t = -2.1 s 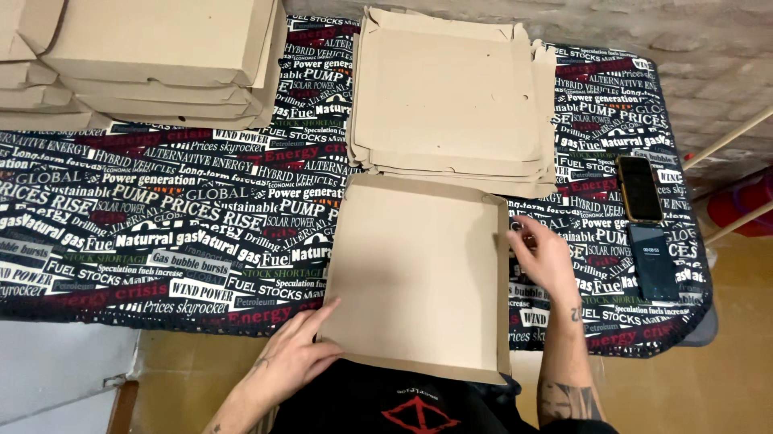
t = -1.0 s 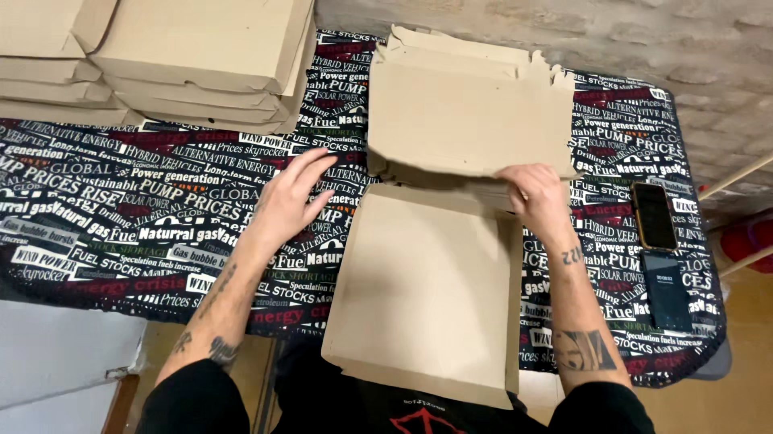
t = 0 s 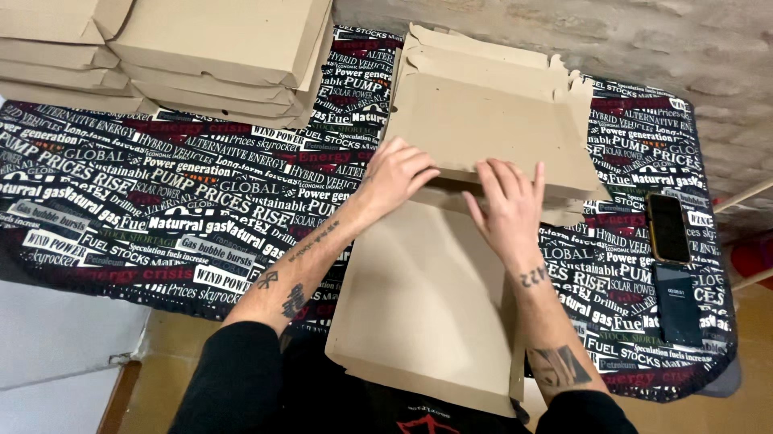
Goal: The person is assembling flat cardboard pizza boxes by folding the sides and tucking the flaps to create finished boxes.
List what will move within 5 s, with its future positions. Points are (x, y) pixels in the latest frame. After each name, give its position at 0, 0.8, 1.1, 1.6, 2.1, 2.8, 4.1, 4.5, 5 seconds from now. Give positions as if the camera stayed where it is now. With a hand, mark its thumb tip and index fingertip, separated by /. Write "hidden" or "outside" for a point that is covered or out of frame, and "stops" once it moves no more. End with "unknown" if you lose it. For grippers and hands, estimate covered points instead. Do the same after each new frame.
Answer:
cardboard pizza box lid with vent holes: (495, 133) (503, 136) (502, 134) (481, 123) (479, 114) (487, 113) (450, 111) (454, 103) (466, 108)
left hand: (434, 173)/(431, 168) (425, 175)/(428, 172) (425, 177)/(438, 168) (377, 163)/(380, 138) (400, 165)/(404, 164) (416, 165)/(420, 164) (383, 160)/(381, 158) (374, 171)/(379, 166) (391, 171)/(391, 169)
right hand: (463, 194)/(478, 166) (475, 187)/(474, 176) (479, 191)/(468, 179) (565, 170)/(560, 162) (464, 177)/(462, 169) (471, 178)/(467, 171) (534, 154)/(535, 134) (443, 172)/(441, 168) (454, 171)/(449, 164)

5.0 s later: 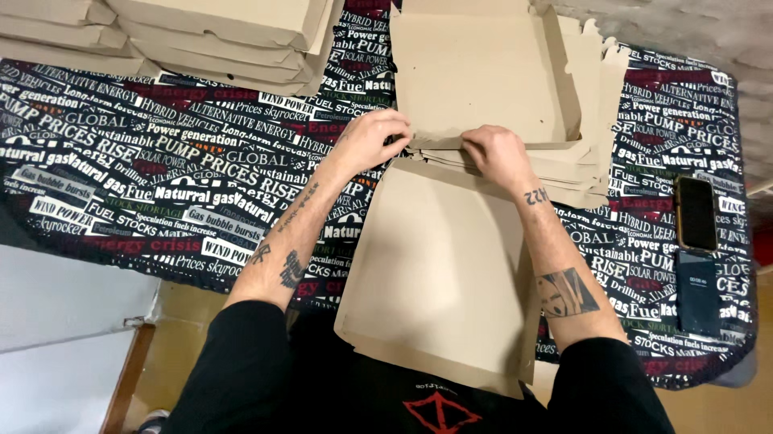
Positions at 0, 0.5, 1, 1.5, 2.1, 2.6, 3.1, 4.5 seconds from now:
cardboard pizza box lid with vent holes: (486, 78) (498, 82) (498, 83) (494, 84) (515, 216) (460, 264) stops
left hand: (403, 145)/(403, 144) (410, 144)/(410, 143) (417, 126)/(416, 113) (404, 92)/(400, 93) (405, 162)/(405, 133) (386, 202)/(390, 170) (386, 209)/(390, 176) (366, 272)/(352, 245)
right hand: (469, 147)/(464, 139) (468, 155)/(463, 147) (482, 145)/(481, 134) (570, 124)/(570, 135) (584, 224)/(599, 209) (549, 263)/(560, 238) (552, 263)/(562, 234) (557, 325)/(551, 318)

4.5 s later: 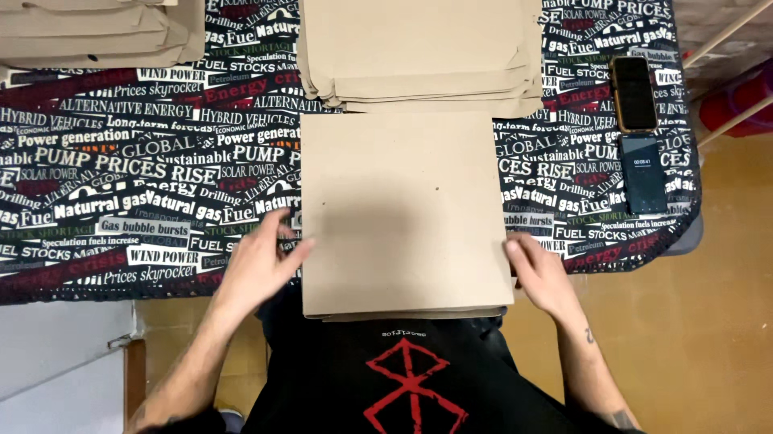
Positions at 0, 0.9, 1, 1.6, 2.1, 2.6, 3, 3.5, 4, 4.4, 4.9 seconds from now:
cardboard pizza box lid with vent holes: (403, 212) (404, 218) (405, 216) (402, 192) (405, 48) (400, 39) outside outside outside outside outside
plain cardboard pizza box half: (411, 34) (411, 34) (411, 34) (411, 34) (411, 34) (411, 34) (411, 34) (411, 34) outside outside outside
left hand: (309, 243)/(290, 218) (305, 309)/(304, 308) (305, 311)/(307, 312) (294, 296)/(308, 289) (300, 144)/(301, 148) (323, 124)/(294, 96) (225, 65)/(182, 43) (180, 25)/outside outside (303, 82)/(314, 53) (318, 99)/(322, 95)
right hand: (512, 246)/(507, 241) (508, 297)/(488, 292) (514, 302)/(494, 296) (512, 292)/(496, 276) (503, 151)/(499, 149) (474, 140)/(495, 112) (429, 90)/(446, 60) (169, 2)/outside (376, 94)/(379, 65) (382, 78)/(382, 72) (404, 87)/(401, 86)

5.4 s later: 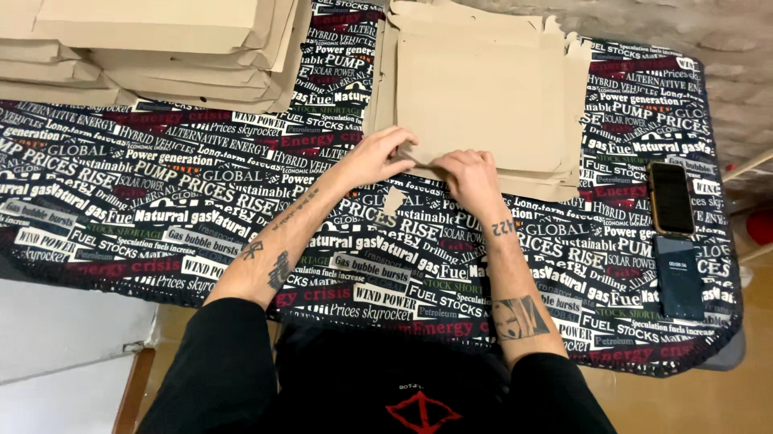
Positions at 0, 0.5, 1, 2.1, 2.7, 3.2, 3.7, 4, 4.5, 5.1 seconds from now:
plain cardboard pizza box half: (481, 102) (459, 86) (457, 108) (468, 105) (467, 105) (469, 104) (451, 132) (454, 147) (472, 154) (469, 152)
left hand: (408, 164)/(411, 146) (382, 149)/(380, 148) (378, 200)/(381, 186) (395, 183)/(395, 183) (404, 180)/(400, 178) (391, 183)/(399, 169) (469, 270)/(479, 241) (366, 212)/(359, 165) (377, 202)/(387, 193) (393, 211)/(391, 202)
right hand: (449, 175)/(436, 166) (509, 154)/(503, 137) (438, 182)/(434, 178) (436, 185)/(432, 180) (428, 186)/(425, 183) (602, 244)/(616, 229) (488, 220)/(517, 198) (550, 208)/(558, 183) (448, 239)/(429, 222) (498, 230)/(502, 210)

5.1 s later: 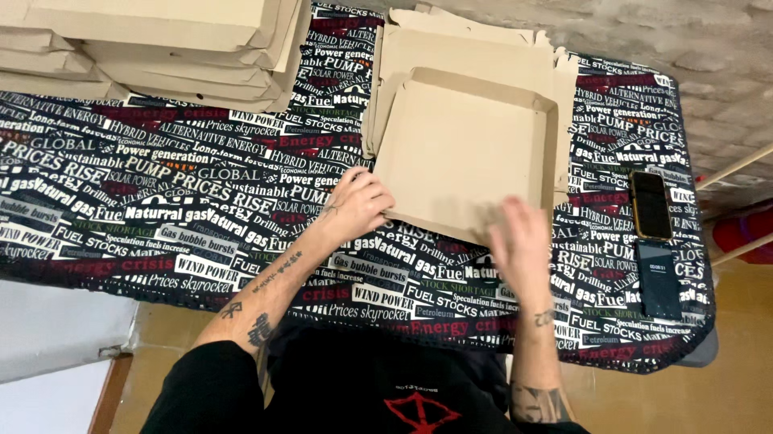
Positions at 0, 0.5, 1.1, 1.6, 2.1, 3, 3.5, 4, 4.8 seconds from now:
plain cardboard pizza box half: (466, 157) (475, 171) (460, 199) (304, 236) (144, 205) stops
notched cardboard pizza box half: (471, 54) (471, 54) (471, 54) (471, 54) (471, 54) (467, 148) (435, 164) (444, 166) (450, 140)
left hand: (389, 213)/(388, 204) (394, 243)/(396, 240) (369, 256)/(365, 248) (198, 299)/(192, 295) (72, 266)/(59, 224) (383, 210)/(388, 208) (371, 243)/(375, 244) (385, 243)/(386, 238) (342, 224)/(348, 194)
right hand: (492, 232)/(496, 214) (451, 249)/(448, 245) (450, 271)/(446, 256) (503, 259)/(504, 244) (485, 266)/(488, 252) (468, 253)/(485, 227) (431, 237)/(430, 234) (432, 243)/(431, 242) (490, 211)/(502, 184)

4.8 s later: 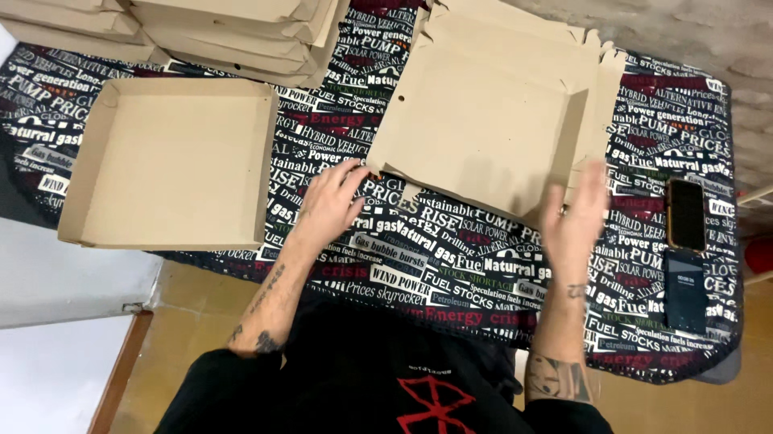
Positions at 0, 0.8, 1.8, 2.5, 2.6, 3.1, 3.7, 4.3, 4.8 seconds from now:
plain cardboard pizza box half: (172, 163) (172, 163) (172, 163) (172, 163) (172, 163) (172, 163) (173, 164) (193, 170) (567, 183)
notched cardboard pizza box half: (483, 121) (489, 126) (463, 140) (466, 146) (466, 148) (469, 146) (447, 206) (406, 147) (406, 147)
left hand: (361, 202)/(370, 173) (393, 192)/(399, 185) (358, 219)/(364, 206) (385, 207)/(383, 205) (385, 206)/(382, 203) (391, 218)/(389, 215) (276, 237)/(242, 219) (89, 310)/(98, 299) (368, 251)/(382, 222)
right hand: (512, 202)/(527, 176) (454, 210)/(444, 203) (442, 224)/(438, 218) (442, 231)/(436, 226) (441, 232)/(436, 227) (442, 234)/(436, 231) (405, 304)/(401, 296) (461, 289)/(461, 257) (592, 316)/(581, 300)

